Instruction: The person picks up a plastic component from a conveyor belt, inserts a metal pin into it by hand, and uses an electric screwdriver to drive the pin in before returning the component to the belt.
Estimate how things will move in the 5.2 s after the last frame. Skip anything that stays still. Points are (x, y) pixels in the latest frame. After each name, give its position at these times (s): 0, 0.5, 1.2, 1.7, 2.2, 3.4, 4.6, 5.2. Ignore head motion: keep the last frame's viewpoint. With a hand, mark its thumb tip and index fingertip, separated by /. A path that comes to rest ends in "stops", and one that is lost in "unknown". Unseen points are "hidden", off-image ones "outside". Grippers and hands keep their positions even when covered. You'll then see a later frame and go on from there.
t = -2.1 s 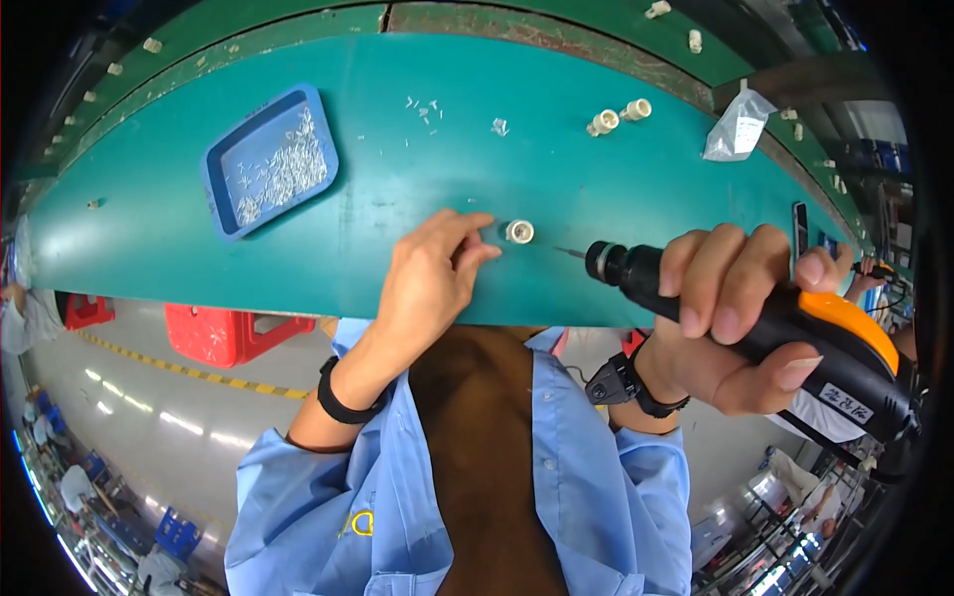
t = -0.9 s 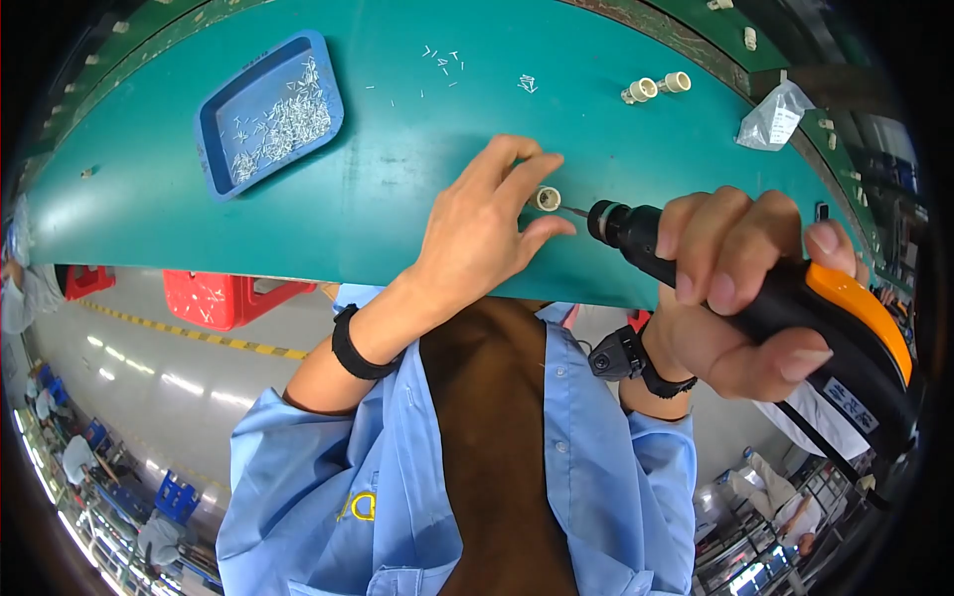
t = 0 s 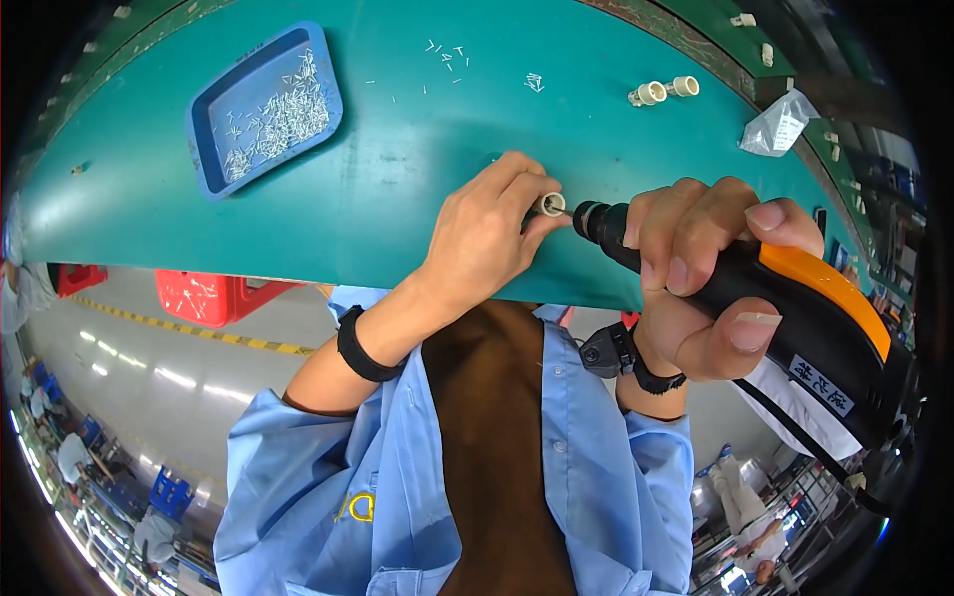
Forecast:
black and orange electric screwdriver: (748, 286) (783, 292) (834, 360) (820, 352) (819, 363) (820, 245) (798, 179) (817, 279)
cream plastic socket: (552, 204) (549, 203) outside outside stops
cream plastic socket: hidden outside outside outside outside (551, 193) stops
small metal pin: hidden hidden hidden hidden hidden hidden (547, 104) (576, 155)
left hand: (557, 219)/(549, 194) (553, 219)/(546, 194) outside outside outside (545, 217)/(567, 166) (532, 104)/(537, 97) (529, 160)/(540, 147)
right hand: (763, 360)/(768, 204) (694, 276)/(721, 178) (829, 358)/(837, 304) (812, 344)/(817, 312) (810, 352)/(818, 320) (836, 248)/(828, 142) (830, 189)/(817, 91) (866, 406)/(905, 270)

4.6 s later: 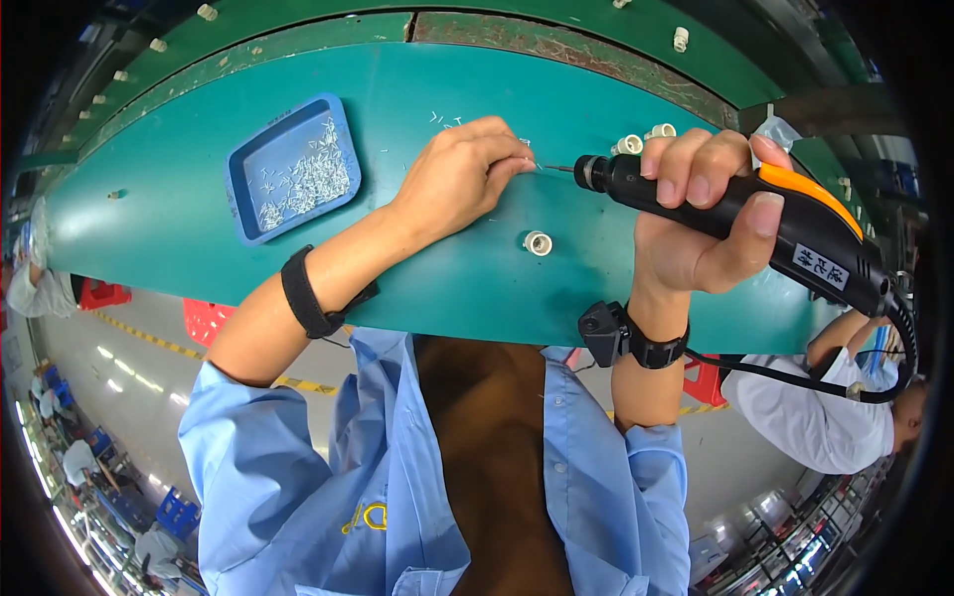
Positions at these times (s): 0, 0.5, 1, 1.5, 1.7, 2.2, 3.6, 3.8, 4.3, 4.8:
black and orange electric screwdriver: (741, 213) (748, 302) (735, 325) (730, 321) (735, 333) (714, 311) (692, 242) (682, 237) (672, 234) (755, 357)
small metal pin: (537, 165) (540, 220) (539, 238) (545, 242) (559, 256) hidden hidden hidden hidden hidden
left hand: (524, 166)/(528, 159) (518, 219)/(527, 208) (522, 235)/(531, 220) (520, 243)/(530, 231) (516, 265)/(514, 253) (543, 252)/(531, 254) unknown
right hand: (773, 216)/(757, 123) (821, 413)/(838, 276) (800, 446)/(832, 300) (782, 439)/(812, 280) (784, 435)/(806, 277) (751, 380)/(735, 202) (621, 223)/(644, 145) (589, 216)/(621, 154) (601, 222)/(612, 163) (809, 437)/(829, 315)

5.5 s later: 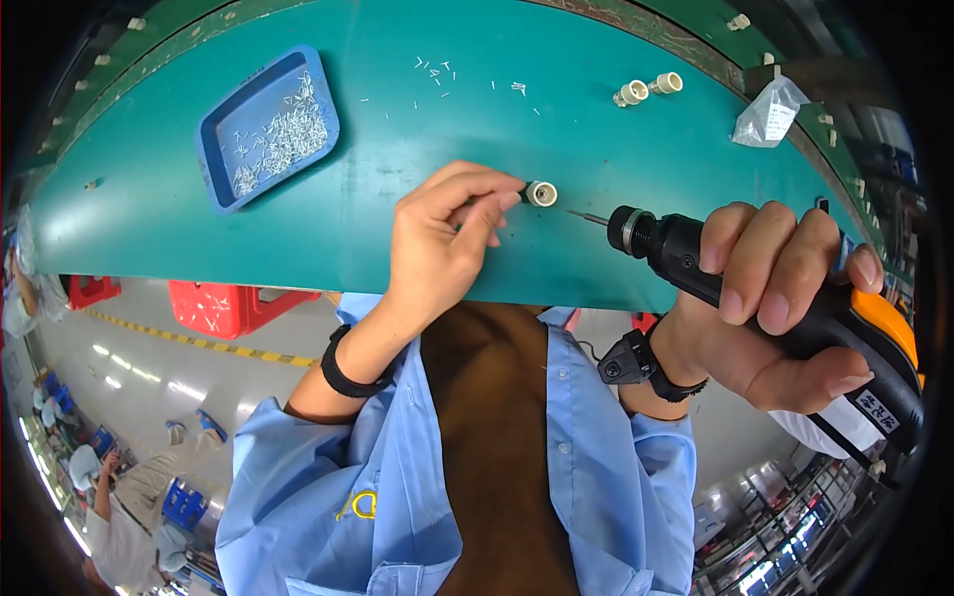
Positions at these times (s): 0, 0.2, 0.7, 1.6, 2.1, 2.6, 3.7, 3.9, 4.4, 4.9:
black and orange electric screwdriver: (775, 295) (761, 294) (701, 271) (726, 285) (729, 319) (728, 326) (721, 238) (714, 229) (722, 212) (852, 323)
cream plastic socket: (541, 194) (541, 194) (541, 194) (541, 194) (541, 194) (541, 194) (547, 196) (547, 197) (545, 193) (540, 95)
small metal pin: hidden hidden (479, 196) (499, 211) (518, 225) (528, 230) hidden hidden hidden hidden
left hand: (507, 204)/(519, 187) (479, 185)/(489, 164) (485, 208)/(489, 172) (515, 225)/(521, 190) (517, 229)/(521, 211) (526, 235)/(527, 211) (552, 210)/(550, 184) (555, 211)/(550, 186) (550, 204)/(547, 181) (539, 131)/(536, 96)
right hand: (845, 424)/(874, 272) (822, 408)/(842, 262) (735, 333)/(744, 197) (810, 405)/(830, 253) (798, 450)/(838, 297) (783, 456)/(832, 301) (750, 310)/(744, 152) (742, 297)/(735, 154) (657, 186)/(681, 104) (847, 341)/(859, 257)

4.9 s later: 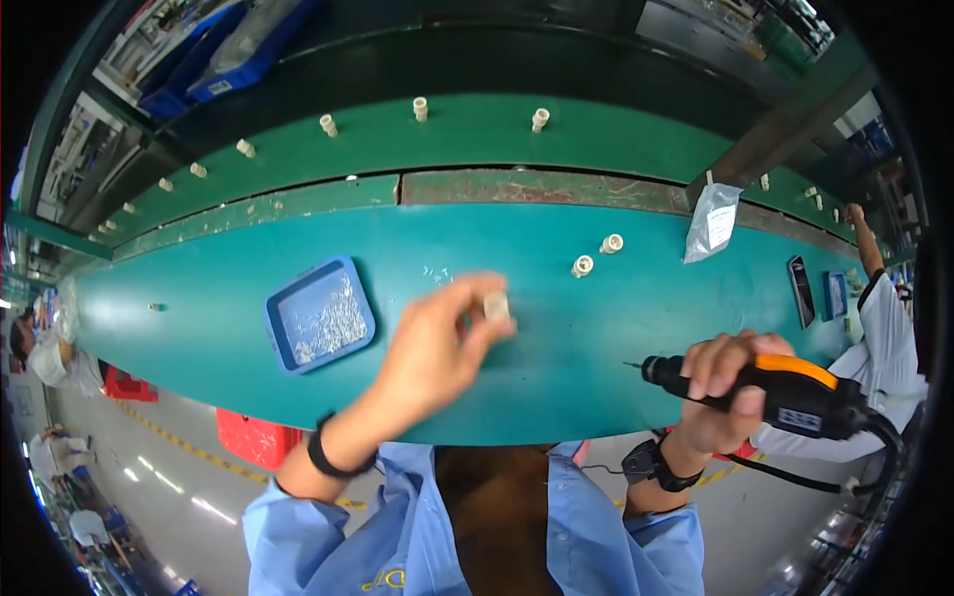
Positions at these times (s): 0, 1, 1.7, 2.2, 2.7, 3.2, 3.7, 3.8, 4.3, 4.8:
black and orange electric screwdriver: (763, 392) (753, 368) (740, 395) (664, 345) (608, 270) (624, 298) (624, 310) (620, 308) (610, 305) (625, 325)
cream plastic socket: (496, 307) (649, 147) stops
cream plastic socket: (420, 109) (445, 103) (523, 380) (519, 363) (505, 344) stops
left hand: (510, 320)/(506, 293) (451, 113)/(449, 100) (515, 377)/(527, 360) (526, 361)/(530, 341) (518, 357)/(513, 324) (502, 309)/(497, 282) (492, 311)/(488, 306) (490, 310)/(485, 309) (493, 309)/(485, 310) (479, 304)/(475, 285)
right hand: (757, 408)/(763, 335) (726, 363)/(745, 326) (699, 392)/(715, 319) (636, 325)/(637, 260) (585, 252)/(586, 208) (653, 293)/(634, 226) (648, 311)/(639, 235) (642, 307)/(634, 232) (637, 306)/(625, 230) (670, 334)/(652, 252)

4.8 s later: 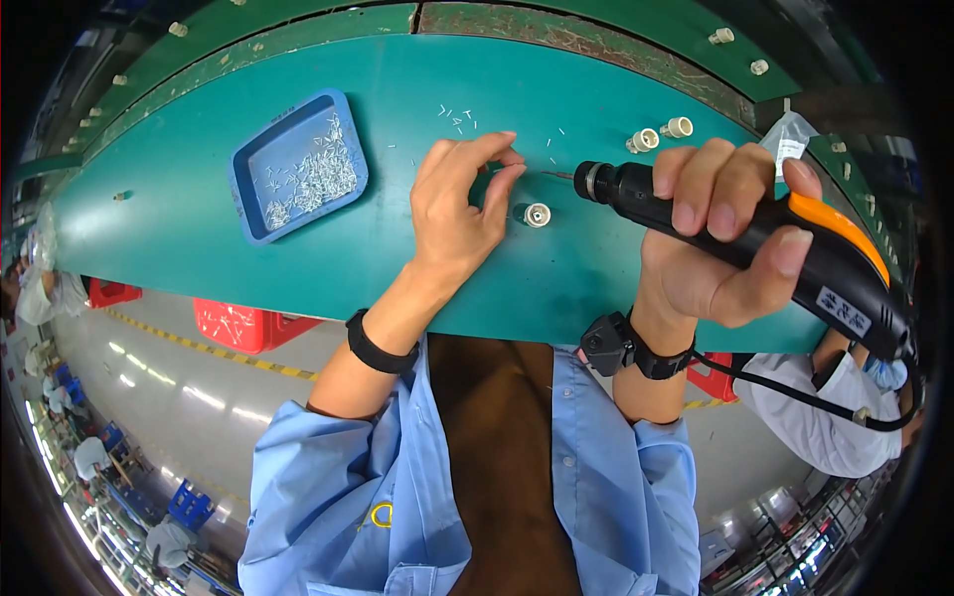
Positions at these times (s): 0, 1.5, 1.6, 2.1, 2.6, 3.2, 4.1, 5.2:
black and orange electric screwdriver: (745, 232) (741, 288) (741, 289) (737, 301) (728, 288) (749, 309) (696, 213) (787, 326)
small metal pin: (546, 173) hidden (542, 205) (539, 217) (549, 227) (546, 229) hidden hidden
left hand: (506, 163)/(506, 138) (520, 204)/(522, 182) (513, 204)/(511, 178) (537, 217)/(538, 197) (536, 225)/(544, 214) (538, 234)/(526, 224) (542, 229)/(525, 234) (513, 225)/(505, 220)
right hand: (799, 266)/(801, 153) (798, 373)/(810, 208) (800, 363)/(809, 207) (822, 413)/(846, 261) (807, 390)/(821, 229) (842, 437)/(872, 290) (628, 193)/(631, 91) (817, 410)/(861, 277)

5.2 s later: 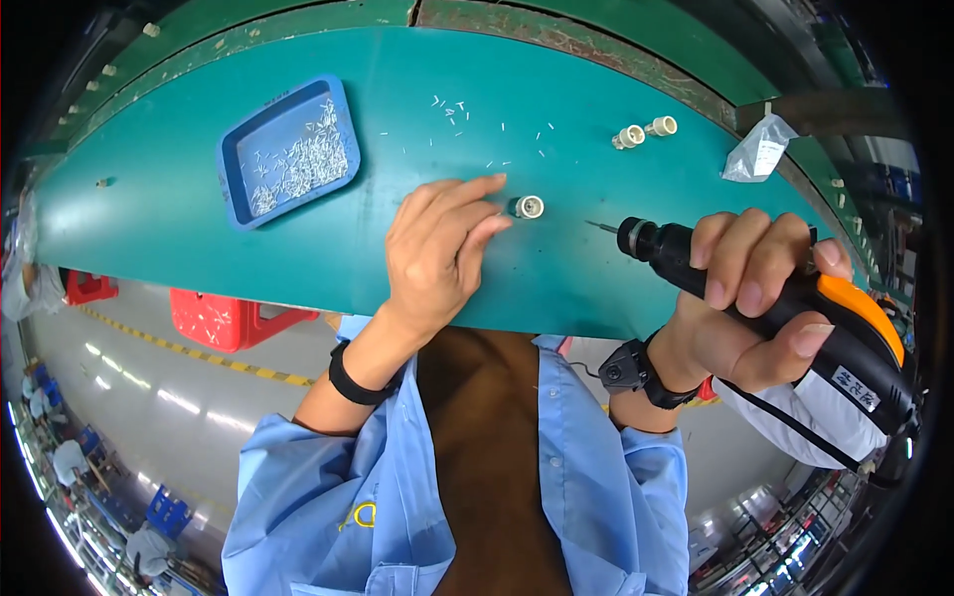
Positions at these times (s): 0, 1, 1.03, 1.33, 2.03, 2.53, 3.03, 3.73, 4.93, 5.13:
black and orange electric screwdriver: (775, 295) (717, 285) (717, 285) (719, 255) (669, 217) (728, 232) (815, 327) (804, 313) (685, 210) (655, 177)
cream plastic socket: (528, 207) (528, 207) (528, 207) (530, 210) (535, 217) (528, 213) outside outside hidden hidden
cream plastic socket: hidden hidden hidden hidden hidden outside outside outside (451, 225) (468, 221)
left hand: (501, 217)/(493, 211) (534, 231)/(531, 208) (536, 232)/(533, 205) (537, 228)/(532, 196) (539, 229)/(532, 205) (534, 222)/(529, 202) (516, 8)/outside outside (457, 233)/(458, 208) (476, 225)/(474, 204)
right hand: (811, 372)/(842, 245) (769, 401)/(792, 233) (770, 400)/(793, 230) (776, 348)/(771, 180) (678, 248)/(667, 135) (685, 249)/(698, 160) (798, 333)/(808, 269) (776, 301)/(785, 260) (674, 196)/(675, 127) (644, 161)/(644, 100)

